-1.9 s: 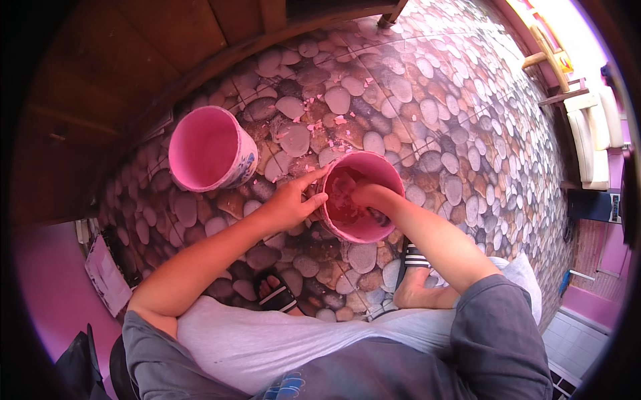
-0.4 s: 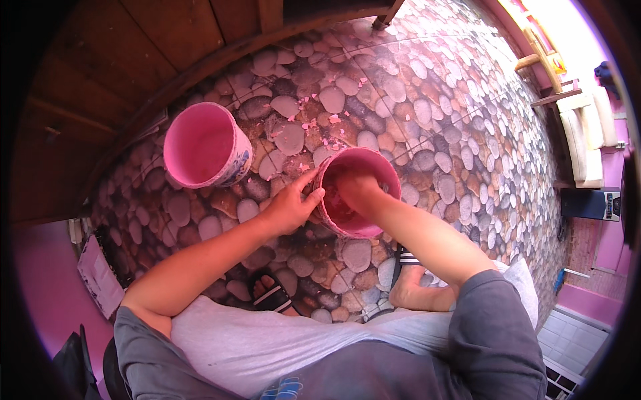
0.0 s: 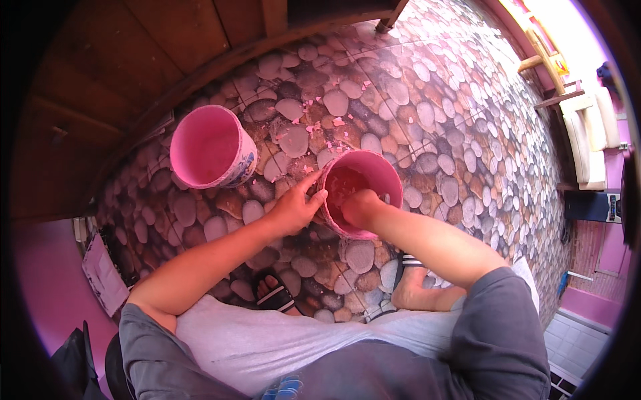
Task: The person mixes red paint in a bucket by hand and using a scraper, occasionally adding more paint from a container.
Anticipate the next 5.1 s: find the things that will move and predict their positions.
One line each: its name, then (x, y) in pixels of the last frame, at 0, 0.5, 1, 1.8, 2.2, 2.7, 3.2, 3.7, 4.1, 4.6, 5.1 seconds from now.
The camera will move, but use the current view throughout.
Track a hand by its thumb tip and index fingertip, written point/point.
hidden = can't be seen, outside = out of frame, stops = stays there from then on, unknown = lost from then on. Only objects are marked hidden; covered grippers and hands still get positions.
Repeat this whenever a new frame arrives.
metal paint scraper with dark handle: hidden hidden (352, 209) (348, 188) (353, 186) (356, 192) (360, 191) (366, 190) (370, 189) (369, 184) (353, 190)
right hand: (348, 207)/(348, 206) (356, 209)/(357, 209) (339, 200)/(338, 192) (348, 192)/(349, 180) (350, 195)/(347, 177) (340, 182)/(343, 166) (354, 200)/(351, 187) (359, 190)/(359, 190) (360, 203)/(358, 199) (355, 202)/(355, 201) (359, 205)/(358, 207)

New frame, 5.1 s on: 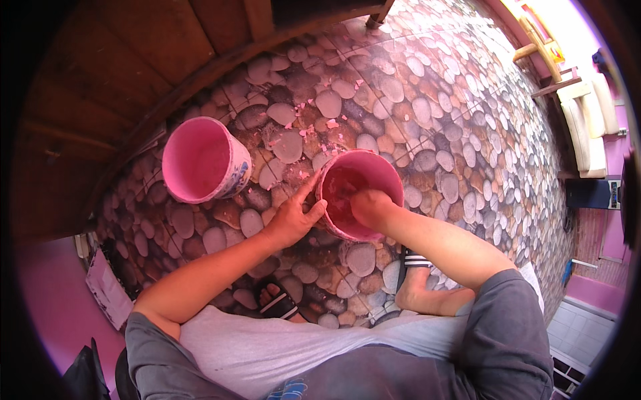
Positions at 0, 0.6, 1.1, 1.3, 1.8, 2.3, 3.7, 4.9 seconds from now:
pink-lined paint bucket with red bottom: (361, 196) (358, 196) (359, 196) (359, 196) (359, 192) (359, 195) (346, 199) (334, 185)
metal paint scraper with dark handle: (351, 192) (344, 194) (346, 192) (345, 191) (336, 184) (346, 192) (339, 191) hidden
left hand: (325, 205)/(318, 173) (324, 204)/(316, 173) (323, 205)/(316, 173) (324, 205)/(317, 173) (323, 202)/(316, 175) (322, 201)/(316, 170) (318, 179)/(317, 155) (310, 161)/(311, 141)
right hand: (357, 207)/(357, 209) (353, 210)/(351, 210) (356, 209)/(355, 209) (354, 206)/(354, 208) (339, 188)/(335, 177) (353, 201)/(347, 201) (346, 200)/(347, 200) (344, 188)/(342, 186)

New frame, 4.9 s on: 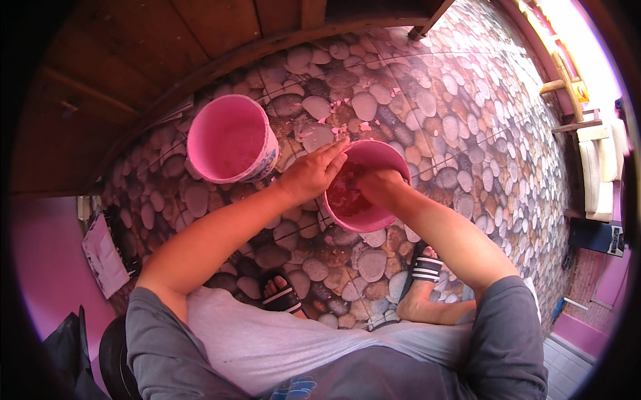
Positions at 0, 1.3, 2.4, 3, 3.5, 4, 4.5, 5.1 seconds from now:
metal paint scraper with dark handle: hidden hidden hidden (400, 179) (399, 176) (376, 153) (392, 162) (388, 160)
right hand: (368, 190)/(366, 189) (356, 192)/(353, 192) (361, 188)/(358, 185) (367, 196)/(367, 196) (375, 195)/(373, 192) (357, 180)/(349, 172) (358, 189)/(356, 176) (363, 184)/(357, 176)

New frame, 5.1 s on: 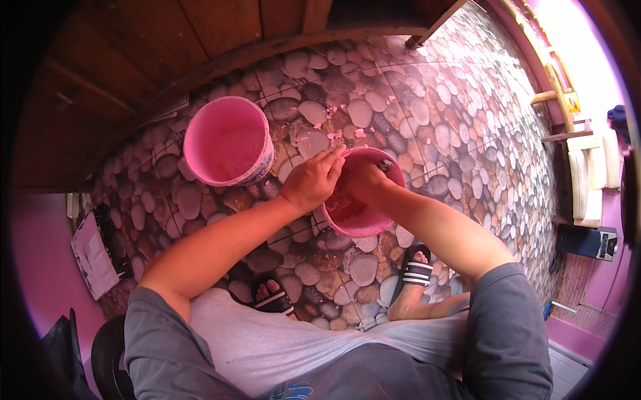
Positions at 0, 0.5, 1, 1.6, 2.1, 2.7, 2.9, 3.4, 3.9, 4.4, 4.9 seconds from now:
pink-lined paint bucket with red bottom: (362, 192) (363, 192) (361, 192) (361, 193) (360, 193) (359, 193) (363, 193) (360, 193) (359, 193) (359, 191) (353, 167)
metal paint scraper with dark handle: (382, 167) (391, 178) (385, 175) (372, 165) (371, 167) (374, 174) (380, 194) (371, 183) (372, 174) (382, 154) (398, 124)
left hand: (342, 161)/(343, 147) (342, 162)/(343, 147) (339, 163)/(340, 148) (340, 163)/(341, 150) (339, 161)/(339, 148) (337, 161)/(338, 148) (339, 162)/(340, 147) (336, 162)/(338, 147) (337, 161)/(338, 148) (334, 160)/(334, 146) (322, 141)/(320, 129)
right hand: (356, 190)/(351, 183) (352, 189)/(348, 181) (351, 194)/(345, 185) (338, 188)/(331, 179) (331, 193)/(330, 183) (338, 196)/(336, 186) (337, 198)/(339, 188) (335, 200)/(334, 188) (337, 196)/(335, 188) (334, 202)/(335, 195) (403, 133)/(416, 150)

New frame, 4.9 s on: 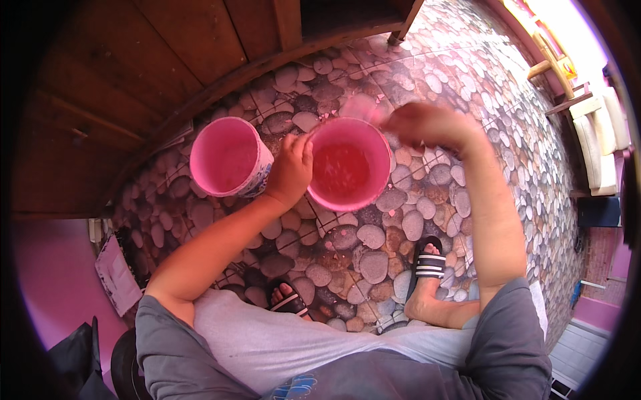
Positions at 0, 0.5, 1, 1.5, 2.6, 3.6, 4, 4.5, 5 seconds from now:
pink-lined paint bucket with red bottom: (347, 165) (355, 99) (348, 108) (335, 121) (342, 102) (393, 151) (376, 133) (373, 131) (370, 132)
metal paint scraper with dark handle: (379, 116) (396, 147) (402, 124) (380, 149) (385, 139) (345, 74) (348, 86) (427, 120) (419, 132)
left hand: (313, 144)/(311, 134) (322, 127)/(330, 102) (333, 173)/(323, 143) (326, 182)/(317, 159) (311, 150)/(315, 139) (351, 127)/(350, 125) (334, 179)/(344, 171) unknown
right hand: (383, 124)/(403, 138) (402, 84)/(367, 95) (367, 131)/(387, 110) (346, 160)/(375, 136) (353, 146)/(379, 131) (342, 95)/(358, 90) (348, 97)/(359, 89) (421, 137)/(432, 142) (406, 150)/(415, 158)

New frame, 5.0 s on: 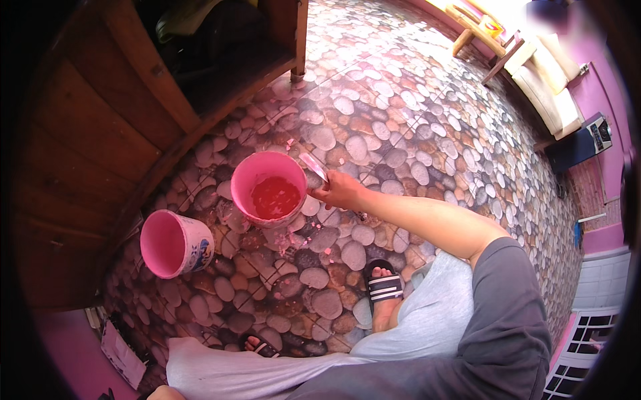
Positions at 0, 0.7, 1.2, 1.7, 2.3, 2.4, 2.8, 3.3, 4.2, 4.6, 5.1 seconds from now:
pink-lined paint bucket with red bottom: (269, 190) (270, 191) (295, 231) (280, 231) (285, 238) (287, 238) (285, 238) (283, 239) (284, 238) (288, 236) (291, 243)
metal paint scraper with dark handle: (319, 171) (310, 172) (312, 184) (291, 233) (295, 232) (297, 231) (293, 231) (292, 233) (288, 229) hidden hidden
right hand: (309, 193)/(325, 195) (303, 192)/(310, 189) (322, 200)/(329, 192) (309, 238)/(305, 222) (317, 248)/(318, 244) (315, 246)/(317, 243) (312, 246)/(311, 244) (304, 247)/(304, 243) (305, 244)/(305, 241) (306, 240)/(307, 238) (312, 256)/(315, 254)

